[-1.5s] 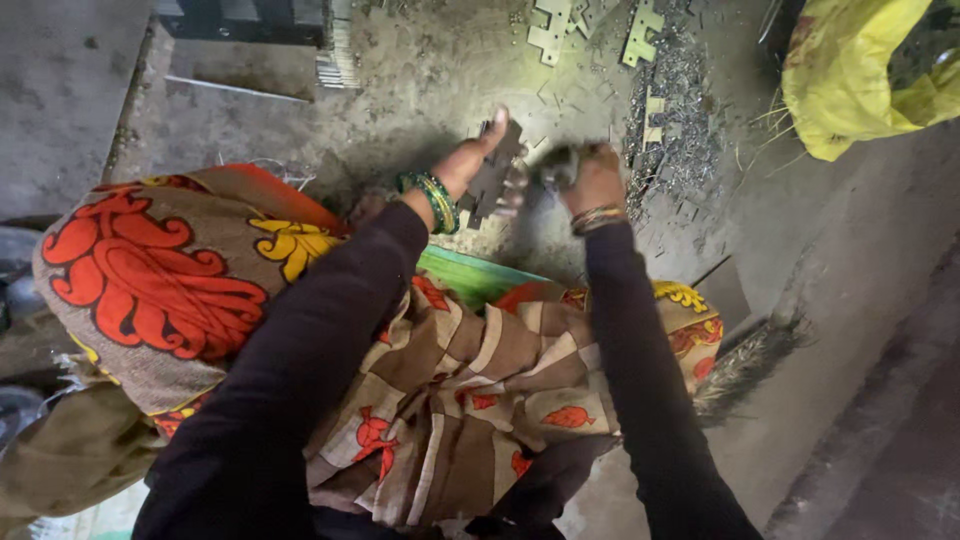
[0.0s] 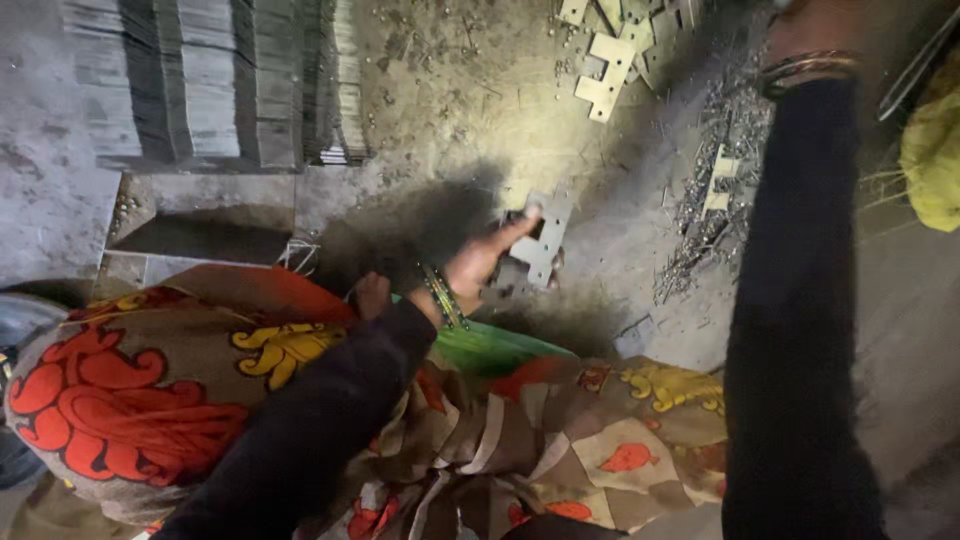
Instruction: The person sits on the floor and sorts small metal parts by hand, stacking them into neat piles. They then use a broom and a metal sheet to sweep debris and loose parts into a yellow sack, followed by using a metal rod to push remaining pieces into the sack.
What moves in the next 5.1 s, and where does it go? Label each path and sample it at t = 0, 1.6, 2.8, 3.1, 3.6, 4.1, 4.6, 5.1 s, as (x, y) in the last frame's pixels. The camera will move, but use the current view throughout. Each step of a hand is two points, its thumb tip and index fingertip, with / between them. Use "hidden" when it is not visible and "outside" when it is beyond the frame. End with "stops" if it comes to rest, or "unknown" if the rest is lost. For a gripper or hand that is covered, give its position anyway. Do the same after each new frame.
stack of notched metal plates: (542, 237) (472, 180) (490, 246) (481, 253) (458, 229) (457, 224) (461, 226) (471, 223)
left hand: (528, 215)/(549, 233) (484, 175)/(494, 179) (467, 197)/(526, 222) (492, 211)/(521, 212) (466, 200)/(479, 200) (461, 198)/(472, 198) (447, 190)/(486, 188) (458, 193)/(491, 199)
right hand: (741, 12)/(761, 13) outside (578, 153)/(581, 109) (579, 223)/(581, 169) (545, 233)/(565, 215) (556, 228)/(566, 206) (604, 185)/(654, 162) (567, 193)/(581, 141)

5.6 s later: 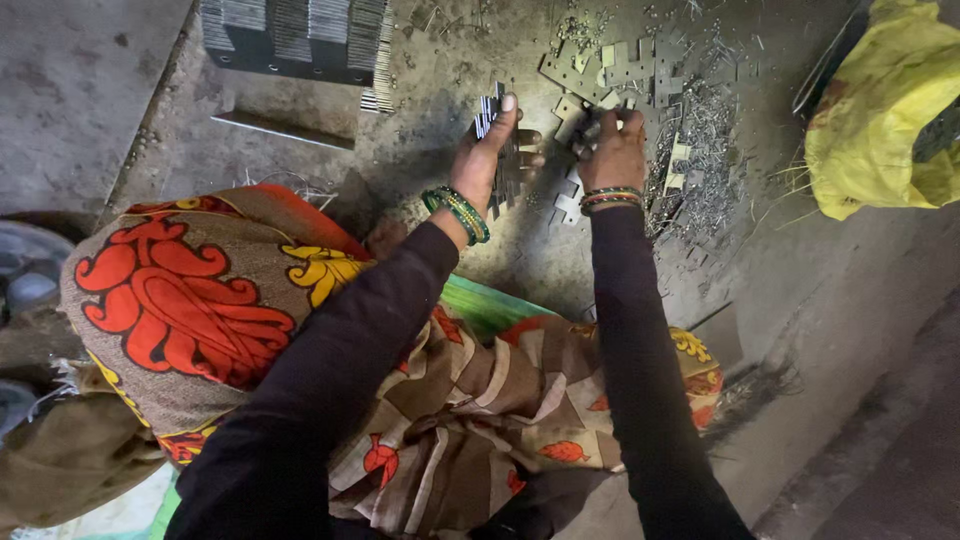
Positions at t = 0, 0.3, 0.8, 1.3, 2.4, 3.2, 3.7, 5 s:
stack of notched metal plates: (499, 147) (494, 144) (494, 140) (501, 158) (517, 154) (510, 158) (509, 165) (519, 137)
left hand: (507, 104)/(520, 122) (507, 104)/(515, 121) (508, 107)/(516, 126) (524, 113)/(528, 120) (534, 121)/(536, 131) (530, 126)/(527, 138) (530, 143)/(527, 154) (535, 114)/(524, 113)
right hand: (590, 159)/(606, 122) (597, 158)/(598, 136) (584, 170)/(600, 149) (569, 206)/(583, 187) (628, 164)/(654, 131) (588, 193)/(604, 183) (592, 200)/(600, 183) (586, 92)/(608, 79)

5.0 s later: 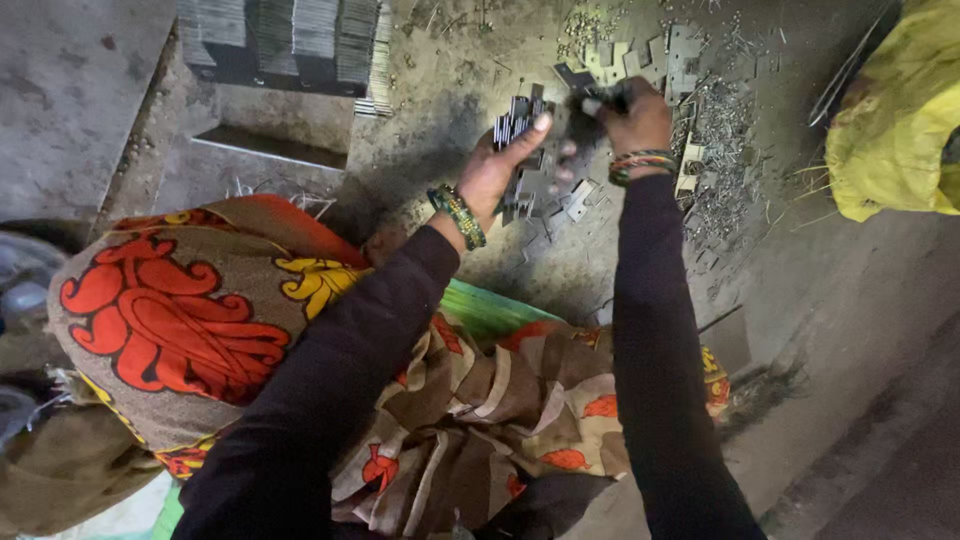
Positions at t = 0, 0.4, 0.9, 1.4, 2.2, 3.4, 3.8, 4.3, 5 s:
stack of notched metal plates: (521, 150) (507, 145) (529, 174) (540, 174) (531, 179) (505, 120) (516, 119) (517, 122) (507, 131)
left hand: (535, 128)/(526, 124) (516, 117)/(523, 117) (537, 134)/(555, 153) (543, 144)/(568, 147) (534, 142)/(556, 156) (517, 131)/(485, 161) (533, 122)/(522, 107) (539, 117)/(521, 104) (530, 122)/(508, 104)
right hand: (591, 99)/(614, 86) (585, 202)/(597, 161) (627, 149)/(637, 115) (581, 176)/(589, 122) (659, 151)/(659, 136) (587, 170)/(589, 145) (593, 147)/(605, 118) outside (665, 43)/(688, 30)

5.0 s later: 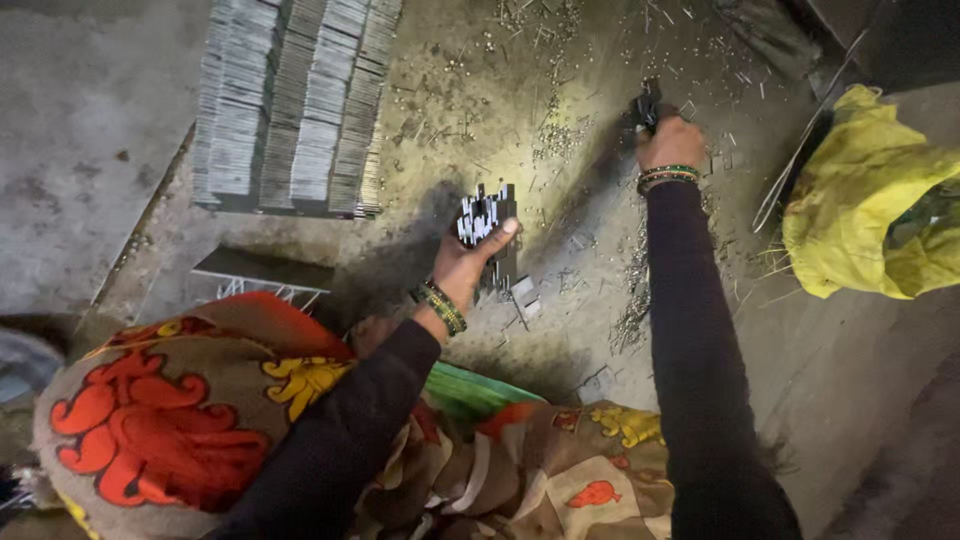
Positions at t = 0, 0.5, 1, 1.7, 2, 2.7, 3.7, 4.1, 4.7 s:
stack of notched metal plates: (489, 233) (519, 241) (411, 356) (406, 313) (409, 298) (408, 240) (462, 291) (467, 287) (473, 278)
left hand: (509, 228)/(491, 205) (527, 232)/(526, 215) (400, 340)/(424, 311) (391, 291)/(428, 277) (411, 284)/(422, 265) (410, 262)/(408, 242) (466, 299)/(446, 247) (441, 306)/(453, 250) (444, 305)/(453, 253)
right hand: (645, 138)/(666, 128) (504, 340)/(505, 321) (604, 302)/(654, 283) (418, 307)/(419, 289) (586, 270)/(605, 251) (495, 241)/(491, 232) (469, 323)/(484, 279) (470, 312)/(508, 269) (451, 301)/(502, 260)

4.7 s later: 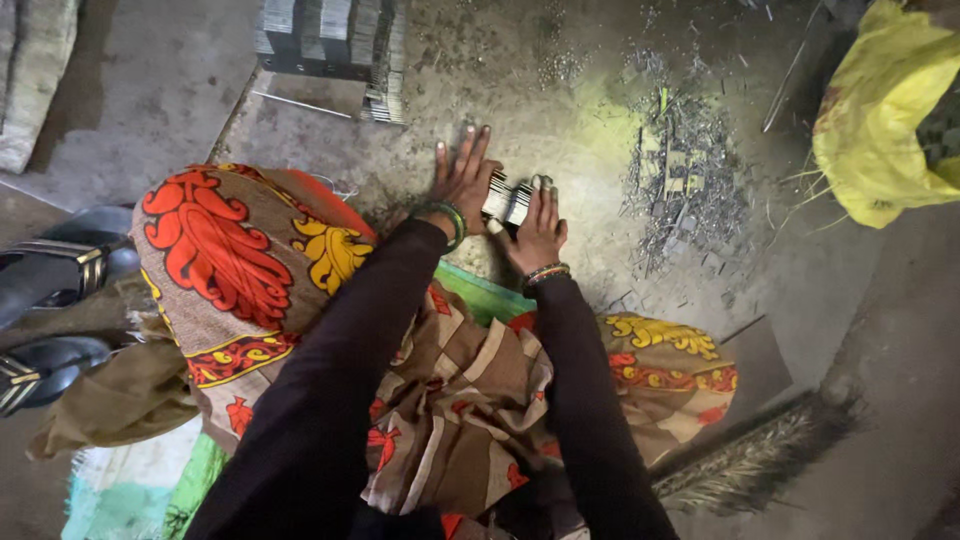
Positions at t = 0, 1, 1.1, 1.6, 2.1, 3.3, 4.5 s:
stack of notched metal plates: (509, 201) (497, 188) (502, 190) (491, 184) (483, 187) (324, 46) (364, 39)
left hand: (483, 222)/(488, 171) (304, 54)/outside (303, 48)/outside (313, 35)/outside outside outside outside
right hand: (491, 232)/(535, 189) (501, 215)/(523, 167) (501, 214)/(522, 167) (496, 208)/(515, 170) (494, 207)/(507, 179) (349, 99)/(344, 1) (362, 154)/(350, 75)

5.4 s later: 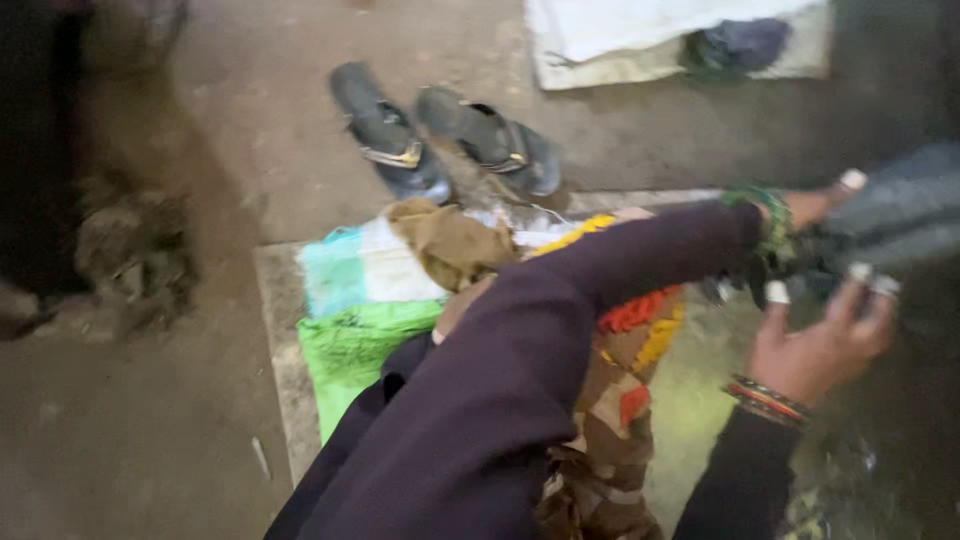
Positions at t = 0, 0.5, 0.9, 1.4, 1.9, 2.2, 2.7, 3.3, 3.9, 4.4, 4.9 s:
stack of notched metal plates: (795, 270) (810, 259) (801, 268) (815, 263) (824, 274) stops
notched metal hinge plate: hidden hidden hidden hidden hidden (839, 279) (838, 280) (858, 277) outside outside (875, 353)
left hand: (856, 167)/(838, 187) (867, 186)/(843, 208) (852, 183)/(824, 209) (854, 194)/(850, 232) (861, 230)/(855, 206) (816, 259)/(868, 231) (820, 253)/(840, 244) (861, 245)/(887, 215) (826, 268)/(804, 211) (831, 267)/(807, 215) (826, 262)/(839, 248)
right hand: (771, 291)/(847, 274) (777, 287)/(868, 258) (804, 292)/(893, 269) (774, 285)/(867, 255) (794, 280)/(885, 255) (838, 315)/(881, 298) (836, 305)/(853, 291) (871, 304)/(900, 288) (951, 335)/outside (919, 354)/(937, 366) (852, 373)/(861, 375)

